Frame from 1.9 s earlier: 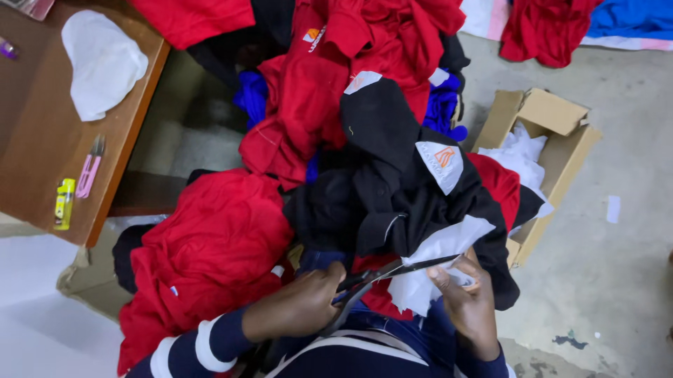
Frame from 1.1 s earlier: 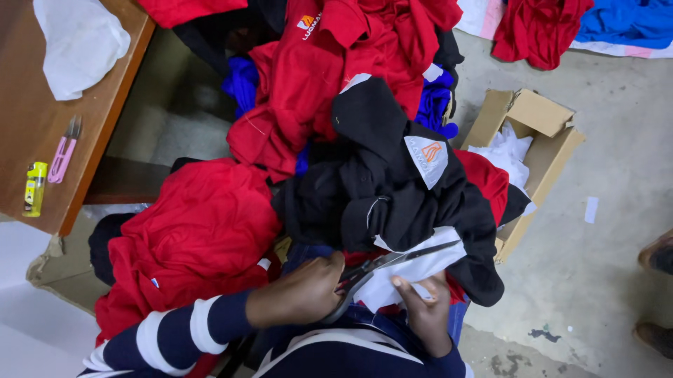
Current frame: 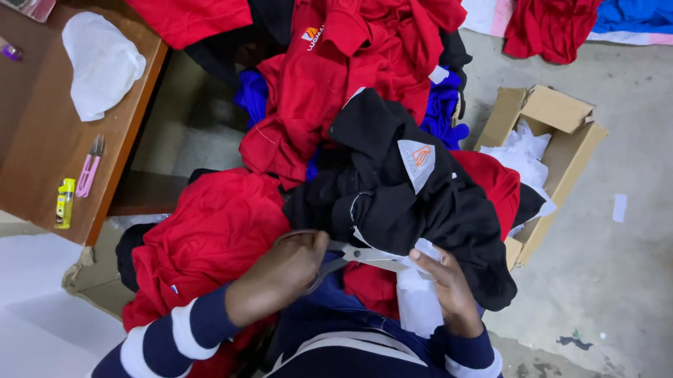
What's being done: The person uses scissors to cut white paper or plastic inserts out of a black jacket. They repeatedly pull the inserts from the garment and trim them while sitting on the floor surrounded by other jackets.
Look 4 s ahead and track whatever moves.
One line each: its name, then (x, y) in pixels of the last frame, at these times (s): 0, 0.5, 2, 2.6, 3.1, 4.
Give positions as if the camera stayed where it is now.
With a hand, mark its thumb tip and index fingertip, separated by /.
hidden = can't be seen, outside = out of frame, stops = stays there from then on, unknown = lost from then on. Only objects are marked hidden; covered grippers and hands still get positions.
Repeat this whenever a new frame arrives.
large black-handled scissors: (354, 254) (351, 275) (377, 169) (329, 148) (412, 175) hidden
black jacket with logos: (415, 191) (416, 191) (481, 192) (466, 174) (406, 175) hidden
white backing sheet: (419, 289) (405, 298) (591, 216) (525, 169) stops
red jacket with logo: (490, 187) (490, 187) (490, 187) (490, 187) (490, 187) (433, 223)
left hand: (307, 272)/(318, 265) (316, 305)/(312, 289) (385, 215)/(375, 196) (346, 190)/(325, 182) (430, 228)/(412, 208) unknown
right hand: (417, 258)/(408, 252) (407, 284)/(407, 272) (628, 225)/(602, 203) (572, 190)/(558, 195) (451, 227)/(464, 195) (480, 218)/(488, 224)

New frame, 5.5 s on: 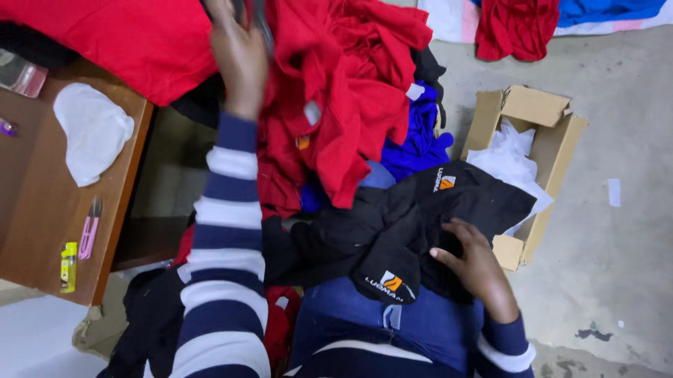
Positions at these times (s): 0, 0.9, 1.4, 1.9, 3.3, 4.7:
large black-handled scissors: hidden (413, 212) (352, 161) (410, 194) (511, 254) (322, 147)
black jacket with logos: (410, 231) (434, 235) (425, 228) (417, 221) (411, 239) (409, 202)
right hand: (437, 253)/(451, 229) (510, 225)/(513, 219) (415, 274)/(402, 267) (411, 256)/(403, 249) (394, 254)/(389, 247) (521, 272)/(521, 270)

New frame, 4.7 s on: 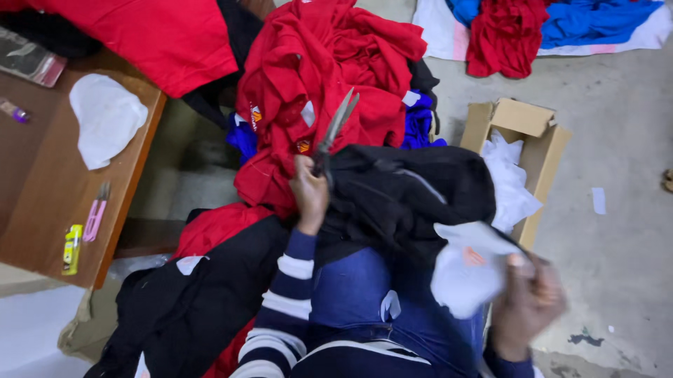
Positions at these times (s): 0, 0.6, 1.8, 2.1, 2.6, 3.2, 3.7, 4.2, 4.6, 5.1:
large black-handled scissors: (324, 149) (408, 202) (413, 303) (412, 289) (425, 277) (440, 271) (419, 265) (412, 291) (423, 278) (420, 278)
white backing sheet: (470, 266) (440, 250) (500, 214) (503, 213) (504, 221) (492, 238) (477, 246) (505, 254) (494, 257) (481, 270)
left hand: (327, 178)/(315, 176) (424, 251)/(402, 222) (392, 339)/(390, 322) (398, 327)/(392, 310) (414, 315)/(405, 295) (432, 297)/(422, 276) (380, 296)/(387, 277) (391, 314)/(386, 302) (397, 311)/(396, 298) (399, 304)/(389, 291)
right hand: (510, 258)/(509, 257) (461, 241)/(468, 250) (495, 241)/(488, 256) (499, 242)/(487, 254) (489, 256)/(487, 276) (477, 268)/(485, 300) (513, 249)/(489, 230) (515, 252)/(508, 241) (497, 259)/(488, 247) (484, 271)/(484, 254)

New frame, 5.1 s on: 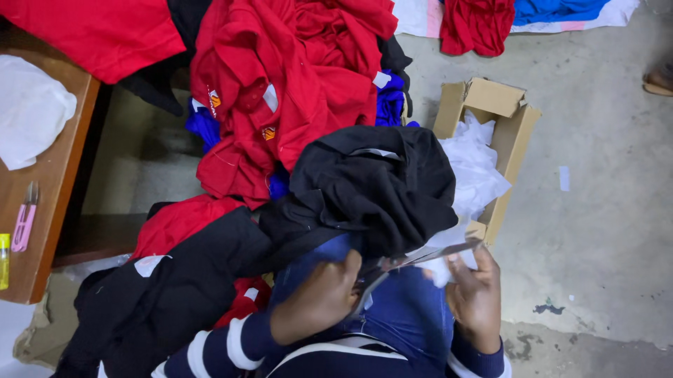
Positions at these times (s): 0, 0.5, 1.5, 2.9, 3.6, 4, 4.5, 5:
large black-handled scissors: (387, 266) (366, 267) (379, 277) (373, 266) (365, 284) (361, 290) (365, 286) (378, 270)
white backing sheet: (447, 255) (464, 246) (477, 256) (443, 264) (448, 256) (439, 266) (425, 284) (414, 281)
left hand: (366, 293)/(356, 280) (325, 289)/(331, 274) (364, 305)/(356, 288) (332, 285)/(342, 272) (352, 322)/(337, 304) (345, 326)/(332, 310) (344, 320)/(338, 306) (354, 296)/(360, 283)
right hand: (450, 257)/(451, 239) (464, 248)/(459, 256) (483, 252)/(486, 271) (485, 258)/(437, 248) (444, 275)/(442, 274) (430, 284)/(433, 286) (413, 305)/(412, 287) (407, 300)/(402, 283)

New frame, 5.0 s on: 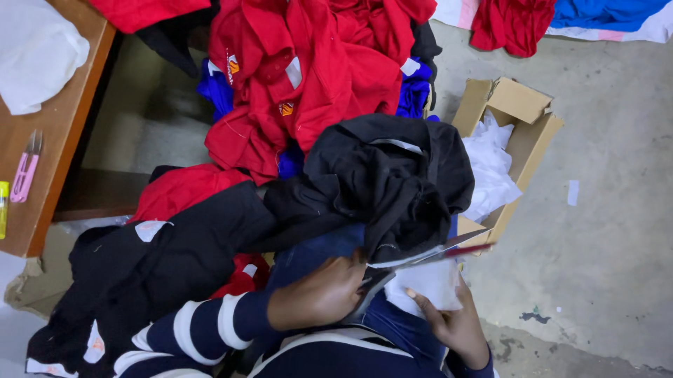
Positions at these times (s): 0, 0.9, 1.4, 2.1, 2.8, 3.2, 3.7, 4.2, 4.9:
large black-handled scissors: (391, 268) (349, 124) (385, 177) (397, 96) (469, 219) (422, 170) (377, 137) (426, 201) (410, 268)
black jacket with logos: (384, 187) (406, 157) (391, 170) (410, 175) (417, 174) (411, 183) (391, 188) (384, 171) (397, 178)
white backing sheet: (426, 283) (495, 174) stops
white backing sheet: hidden hidden hidden hidden hidden hidden (433, 225) (432, 247) (444, 255)
left hand: (364, 292)/(372, 279) (362, 170)/(352, 151) (385, 220)/(377, 200) (390, 145)/(374, 126) (442, 274)/(437, 248) (429, 224)/(415, 193) (366, 168)/(352, 159) (419, 246)/(399, 222) (407, 303)/(399, 280)
right hand: (416, 302)/(413, 284) (492, 154)/(493, 175) (440, 198)/(444, 195) (393, 218)/(393, 210) (393, 189)/(390, 190) (400, 192)/(394, 192) (483, 258)/(474, 264) (431, 253)/(423, 253) (459, 245)/(451, 244)

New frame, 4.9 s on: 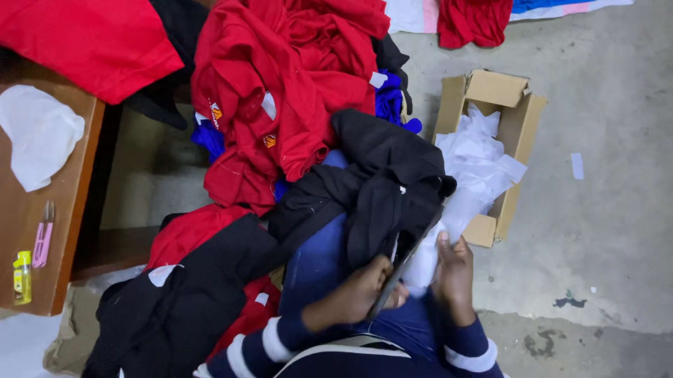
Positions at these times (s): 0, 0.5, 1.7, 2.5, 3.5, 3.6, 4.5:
large black-handled scissors: (401, 268) (375, 289) (382, 272) (392, 257) (365, 248) (359, 249) (356, 279)
white backing sheet: (431, 250) (432, 235) (412, 237) (414, 235) (419, 248) (415, 252) (417, 264)
left hand: (403, 302)/(392, 282) (346, 332)/(342, 316) (366, 309)/(359, 293) (380, 294)/(371, 277) (334, 274)/(335, 260) (322, 270)/(326, 262) (324, 310)/(325, 292)
right hand: (445, 238)/(437, 238) (447, 218)/(431, 218) (429, 242)/(427, 228) (419, 247)/(418, 235) (462, 228)/(423, 220) (465, 227)/(421, 223) (415, 264)/(411, 265)

